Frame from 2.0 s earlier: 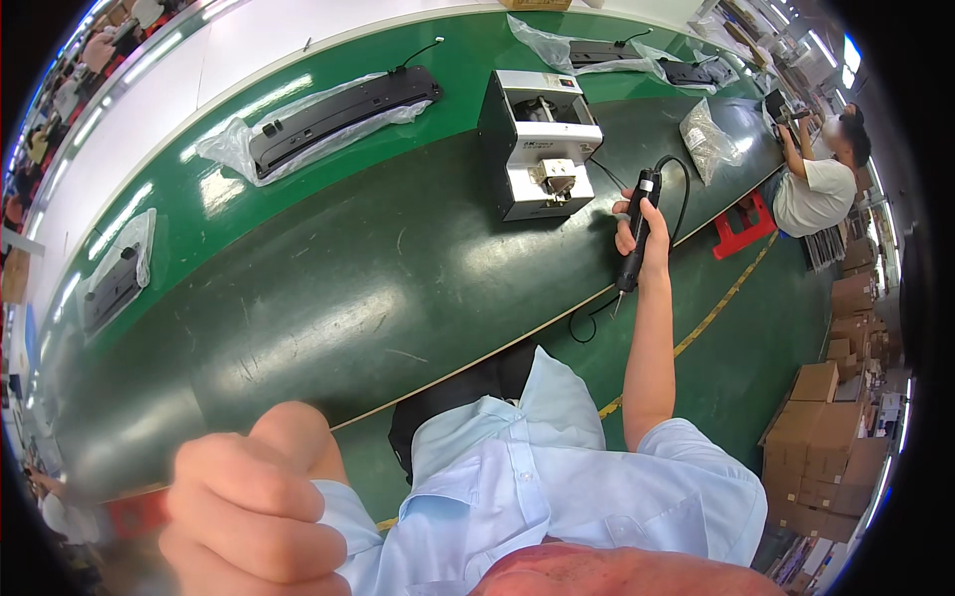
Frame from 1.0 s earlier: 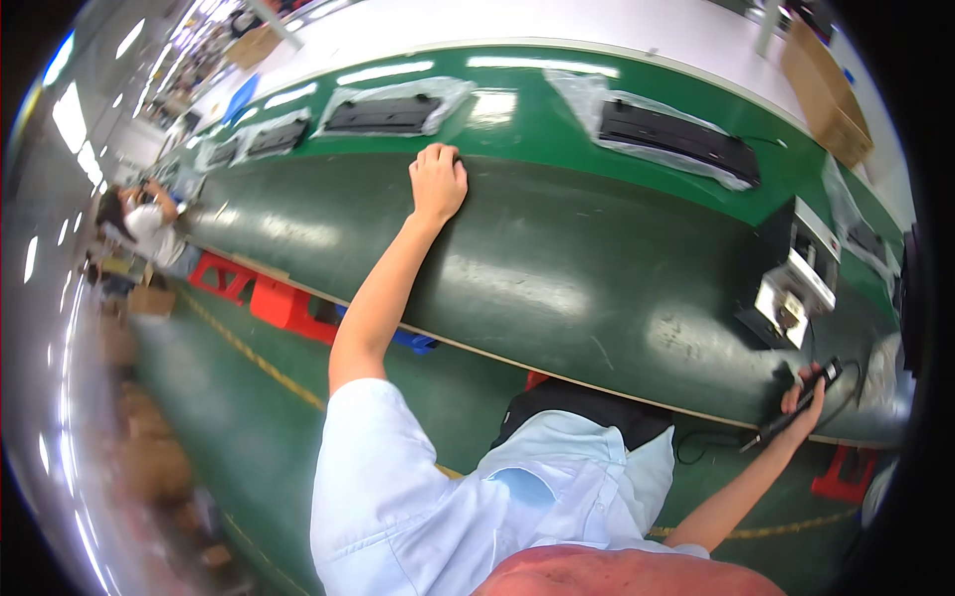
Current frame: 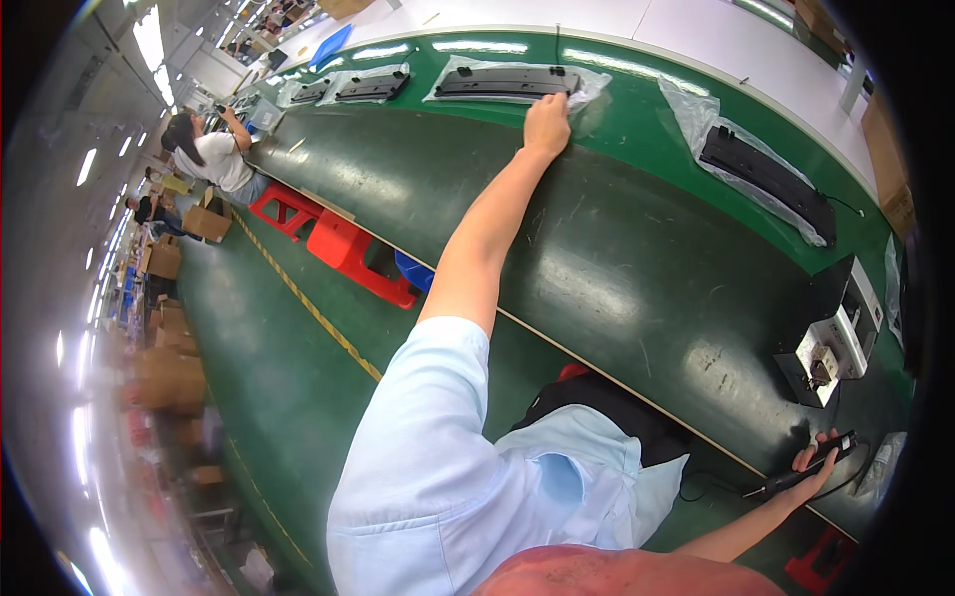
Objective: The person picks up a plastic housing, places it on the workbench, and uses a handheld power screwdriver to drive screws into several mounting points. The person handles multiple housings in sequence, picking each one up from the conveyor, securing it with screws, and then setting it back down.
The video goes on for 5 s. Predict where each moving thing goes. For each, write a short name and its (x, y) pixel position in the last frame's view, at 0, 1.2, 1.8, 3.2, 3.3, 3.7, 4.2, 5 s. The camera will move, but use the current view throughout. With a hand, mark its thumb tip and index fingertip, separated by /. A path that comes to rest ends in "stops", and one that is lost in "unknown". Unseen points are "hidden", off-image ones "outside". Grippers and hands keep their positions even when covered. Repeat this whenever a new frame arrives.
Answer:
black corded power screwdriver: (803, 466) (803, 468) (805, 465) (865, 432) (869, 409) (845, 400) (853, 409) (825, 447)
black plastic housing on clear wrap: (507, 83) (594, 105) (676, 354) (766, 398) stops
left hand: (565, 110)/(563, 108) (595, 112)/(599, 108) (691, 403)/(709, 370) (712, 431)/(756, 387) stops
right hand: (834, 452)/(834, 428) (833, 453)/(833, 430) (836, 450)/(835, 428) (862, 469)/(866, 394) (871, 438)/(870, 373) (854, 425)/(843, 369) (857, 431)/(849, 373) (830, 473)/(819, 418)

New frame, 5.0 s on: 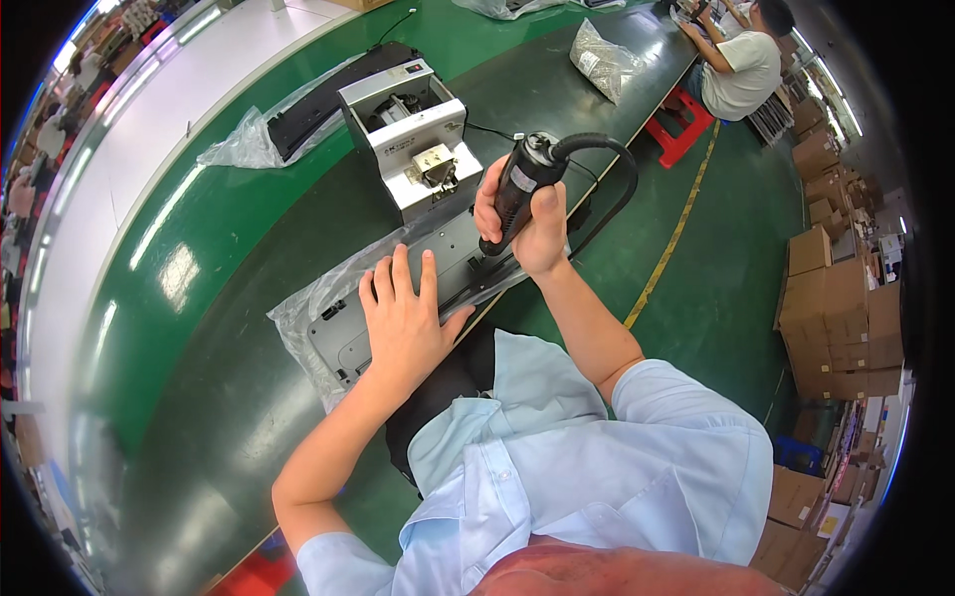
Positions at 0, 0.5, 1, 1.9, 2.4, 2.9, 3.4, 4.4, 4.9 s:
black corded power screwdriver: (518, 191) (475, 114) (538, 127) (498, 143) (576, 176) (593, 175) (488, 135) (480, 123) (468, 210)
black plastic housing on clear wrap: (422, 288) (417, 288) (419, 282) (414, 288) (418, 283) (436, 274) (473, 239) (467, 250) (466, 260)
left hand: (461, 311)/(427, 255) (460, 312)/(422, 260) (453, 313)/(418, 258) (455, 310)/(419, 256) (451, 310)/(417, 256) (464, 308)/(441, 250) (448, 307)/(424, 269) (429, 324)/(398, 280) (429, 325)/(397, 279)
right hand: (551, 192)/(484, 191) (517, 116)/(451, 106) (566, 113)/(514, 112) (534, 140)/(467, 135) (615, 173)/(552, 164) (631, 188)/(547, 156) (521, 136)/(447, 128) (516, 109)/(453, 108) (502, 208)/(441, 209)

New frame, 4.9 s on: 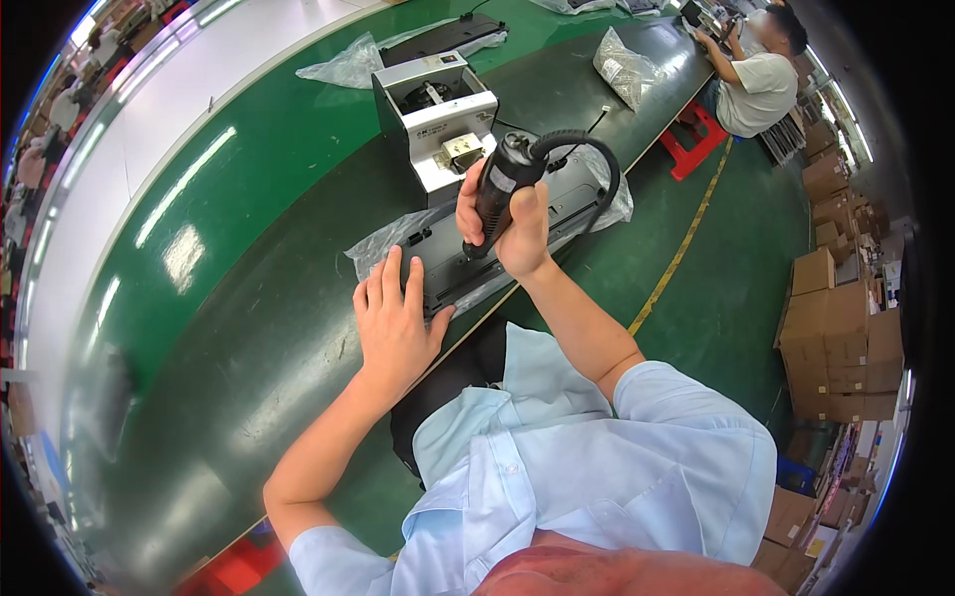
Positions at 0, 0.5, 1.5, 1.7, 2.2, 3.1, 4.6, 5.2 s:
black corded power screwdriver: (498, 194) (547, 140) (386, 196) (502, 133) (515, 181) (443, 255) (548, 218) (542, 216)
black plastic housing on clear wrap: (485, 249) (489, 238) (498, 227) (500, 231) (498, 234) (504, 241) (306, 309) (298, 139)
left hand: (443, 311)/(416, 262) (447, 309)/(414, 261) (442, 302)/(402, 272) (446, 301)/(404, 272) (450, 311)/(406, 266) (450, 313)/(411, 269) (312, 375)/(270, 331) (285, 187)/(272, 168)
right hand: (534, 192)/(470, 192) (584, 150)/(506, 125) (405, 182)/(367, 196) (545, 132)/(464, 115) (568, 182)/(478, 164) (482, 274)/(415, 263) (545, 190)/(523, 194) (531, 192)/(518, 203)

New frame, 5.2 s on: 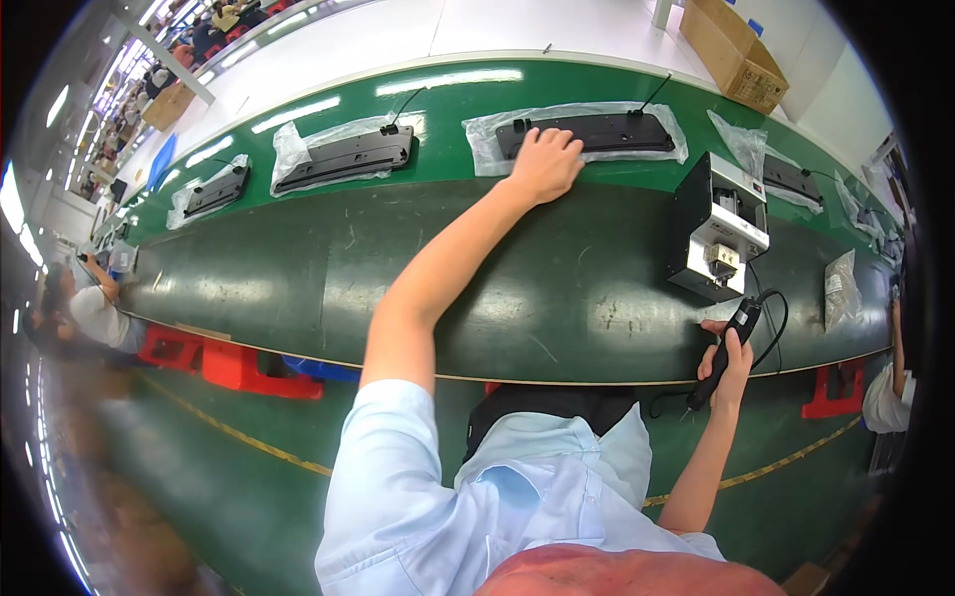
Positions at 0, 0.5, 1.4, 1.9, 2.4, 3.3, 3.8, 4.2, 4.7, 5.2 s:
black corded power screwdriver: (725, 352) (722, 354) (722, 352) (725, 354) (791, 385) (785, 289) (768, 289) (744, 271) (788, 275) (764, 319)
black plastic housing on clear wrap: (588, 136) (620, 137) stops
black plastic housing on clear wrap: (346, 158) (345, 155) (334, 151) (483, 177) (649, 334) (680, 337) (680, 330) stops
left hand: (575, 164)/(574, 142) (404, 152)/(382, 136) (349, 159)/(354, 141) (454, 198)/(460, 185) (649, 397)/(674, 374) (627, 380)/(662, 329) (630, 371)/(658, 318) stops
right hand: (733, 328)/(717, 328) (731, 327)/(716, 329) (729, 326)/(715, 328) (732, 327)/(715, 328) (815, 377)/(803, 354) (794, 299)/(765, 258) (780, 297)/(750, 264) (753, 273)/(722, 256) (798, 282)/(771, 247) (773, 327)/(743, 302)

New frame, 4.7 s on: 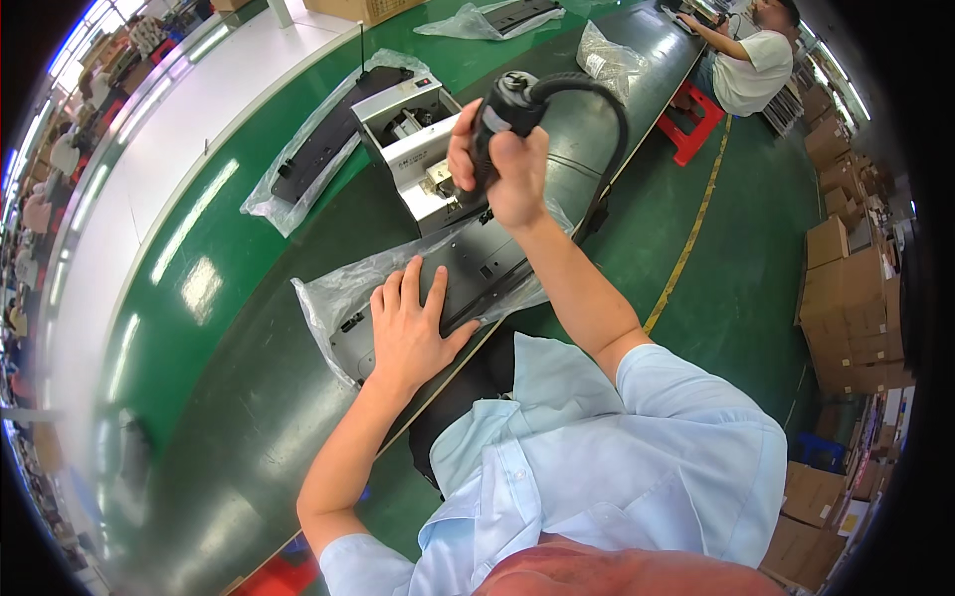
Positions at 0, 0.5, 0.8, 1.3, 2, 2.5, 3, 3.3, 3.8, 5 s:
black corded power screwdriver: (495, 137) (518, 194) (513, 184) (535, 134) (532, 134) (571, 170) (579, 175) (603, 176) (489, 128) (505, 140)
black plastic housing on clear wrap: (440, 298) (438, 297) (437, 297) (434, 293) (435, 291) (435, 295) (439, 290) (440, 292) (492, 247) (480, 267)
right hand: (505, 136)/(461, 129) (528, 197)/(487, 199) (527, 190)/(482, 180) (535, 123)/(501, 121) (532, 126)/(494, 125) (590, 171)/(531, 155) (588, 174)/(550, 174) (626, 178)/(566, 158) (485, 133)/(448, 126) (521, 129)/(462, 128)

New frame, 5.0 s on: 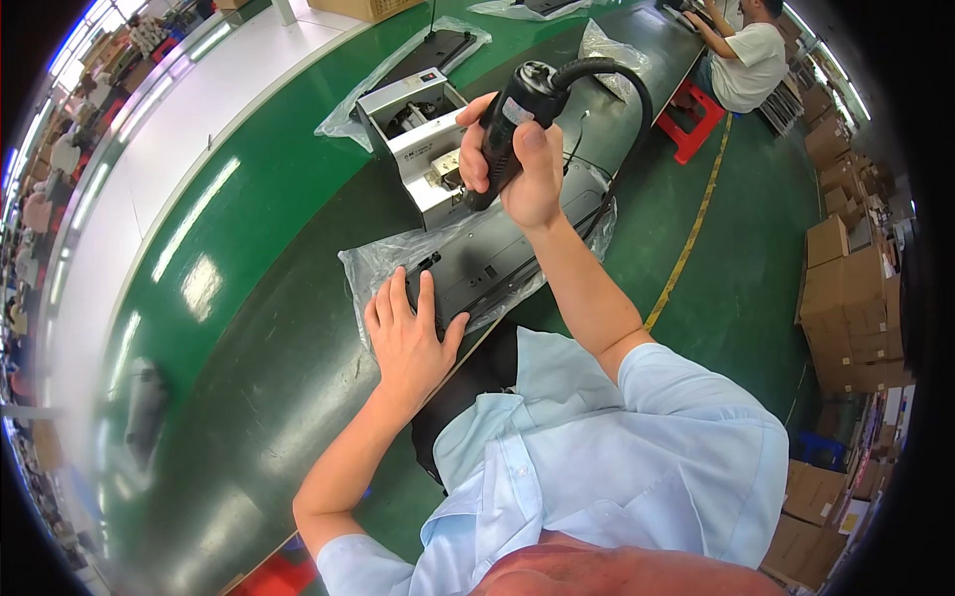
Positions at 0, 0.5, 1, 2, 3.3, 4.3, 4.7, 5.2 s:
black corded power screwdriver: (509, 134) (481, 164) (474, 167) (525, 179) (476, 172) (506, 143) (486, 119) (507, 208)
left hand: (458, 319)/(425, 276) (458, 319)/(424, 276) (458, 318)/(425, 275) (452, 311)/(448, 305) (466, 321)/(427, 273) stops
right hand: (524, 124)/(467, 123) (503, 150)/(448, 151) (501, 154)/(444, 161) (604, 139)/(477, 141) (505, 159)/(447, 163) (551, 133)/(464, 121) (513, 115)/(451, 111) (546, 215)/(470, 206)

